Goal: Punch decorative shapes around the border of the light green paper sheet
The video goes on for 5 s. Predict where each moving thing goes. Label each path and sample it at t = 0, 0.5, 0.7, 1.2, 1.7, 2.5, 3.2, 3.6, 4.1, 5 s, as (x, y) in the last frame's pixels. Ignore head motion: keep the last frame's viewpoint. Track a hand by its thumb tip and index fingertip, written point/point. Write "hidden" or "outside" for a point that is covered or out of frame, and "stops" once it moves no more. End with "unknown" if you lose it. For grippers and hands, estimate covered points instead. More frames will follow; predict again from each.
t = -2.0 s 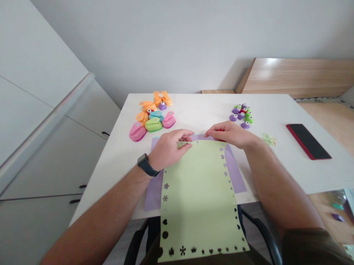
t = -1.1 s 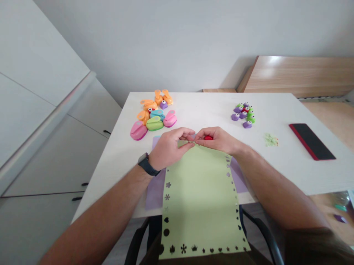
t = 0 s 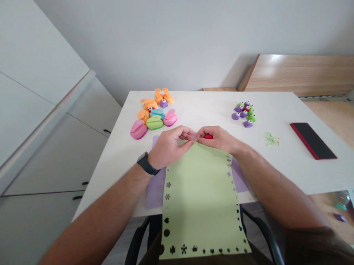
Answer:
light green paper sheet: (201, 193) (201, 193) (199, 193) (198, 196) (197, 196) (196, 197) (196, 195) (197, 190) (194, 187) (195, 186)
small red craft punch: (208, 137) (217, 128) (225, 124) hidden hidden (225, 121) (231, 117) hidden hidden hidden
small purple craft punch: (164, 104) (164, 104) (164, 104) (164, 104) (164, 104) (164, 104) (164, 104) (164, 104) (164, 104) (173, 100)
left hand: (193, 141)/(195, 136) (192, 142)/(194, 135) (191, 142)/(193, 135) (192, 141)/(192, 138) (192, 141)/(192, 137) (191, 142)/(191, 139) (187, 141)/(189, 137) (183, 138)/(185, 134) stops
right hand: (198, 140)/(198, 142) (206, 132)/(206, 134) (213, 126)/(214, 129) (268, 131)/(269, 132) (274, 134)/(275, 137) (226, 122)/(225, 119) (227, 116)/(233, 109) (196, 112)/(200, 106) (164, 104)/(162, 100) (172, 100)/(174, 98)

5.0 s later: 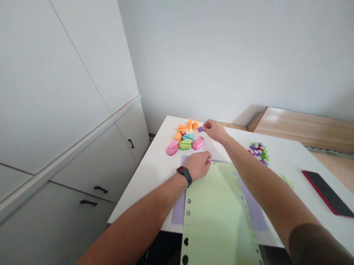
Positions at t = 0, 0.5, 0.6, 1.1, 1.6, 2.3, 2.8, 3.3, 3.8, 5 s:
small purple craft punch: (201, 129) (222, 148) (223, 150) (225, 152) (225, 152) (224, 154) (225, 154) (227, 154) (226, 155) (222, 160)
right hand: (204, 130)/(205, 128) (226, 150)/(227, 149) (228, 152)/(229, 151) (230, 154)/(232, 153) (230, 154)/(232, 152) (229, 155)/(231, 153) (228, 158)/(229, 150) (228, 160)/(229, 152) (228, 160)/(226, 149) (224, 164)/(220, 158)

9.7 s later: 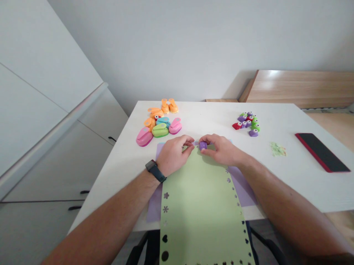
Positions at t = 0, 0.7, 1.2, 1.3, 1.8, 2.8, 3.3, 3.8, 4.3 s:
small purple craft punch: (203, 146) (203, 146) (203, 146) (203, 146) (204, 146) (203, 146) (203, 146) (203, 146) (206, 139)
left hand: (193, 147)/(195, 142) (193, 146)/(195, 142) (193, 147)/(195, 142) (193, 147)/(195, 142) (207, 155)/(203, 141) (208, 156)/(205, 145) (208, 156)/(205, 145) (208, 157)/(207, 141) (198, 148)/(200, 141)
right hand: (202, 150)/(199, 145) (202, 151)/(199, 146) (203, 151)/(199, 146) (203, 150)/(199, 146) (204, 151)/(199, 145) (205, 152)/(200, 148) (204, 152)/(200, 150) (204, 151)/(199, 146) (206, 143)/(203, 139)

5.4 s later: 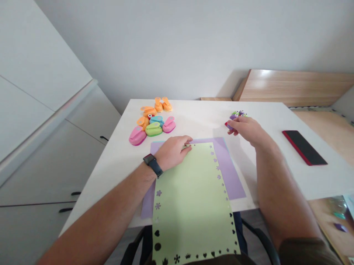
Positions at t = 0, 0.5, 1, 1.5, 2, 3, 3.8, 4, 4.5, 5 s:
small purple craft punch: (231, 125) (228, 125) (224, 124) (220, 124) (224, 128) (225, 123) hidden hidden hidden hidden

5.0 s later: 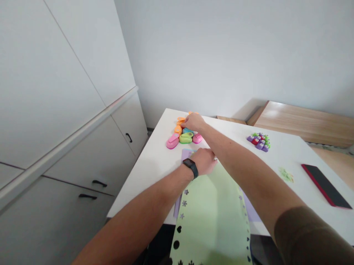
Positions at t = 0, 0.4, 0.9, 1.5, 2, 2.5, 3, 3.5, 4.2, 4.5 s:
small red craft punch: (187, 123) (191, 120) (229, 143) (229, 153) (231, 153) (231, 153) (230, 155) (229, 157) stops
left hand: (217, 160)/(216, 159) (217, 161)/(216, 157) (218, 158)/(220, 153) stops
right hand: (181, 125)/(185, 125) (192, 118)/(194, 121) (231, 140)/(231, 142) (231, 155)/(229, 151) (231, 156)/(229, 151) (232, 156)/(230, 151) (231, 158)/(229, 153) (229, 160)/(227, 156) (228, 162)/(223, 156) (228, 162)/(224, 157)

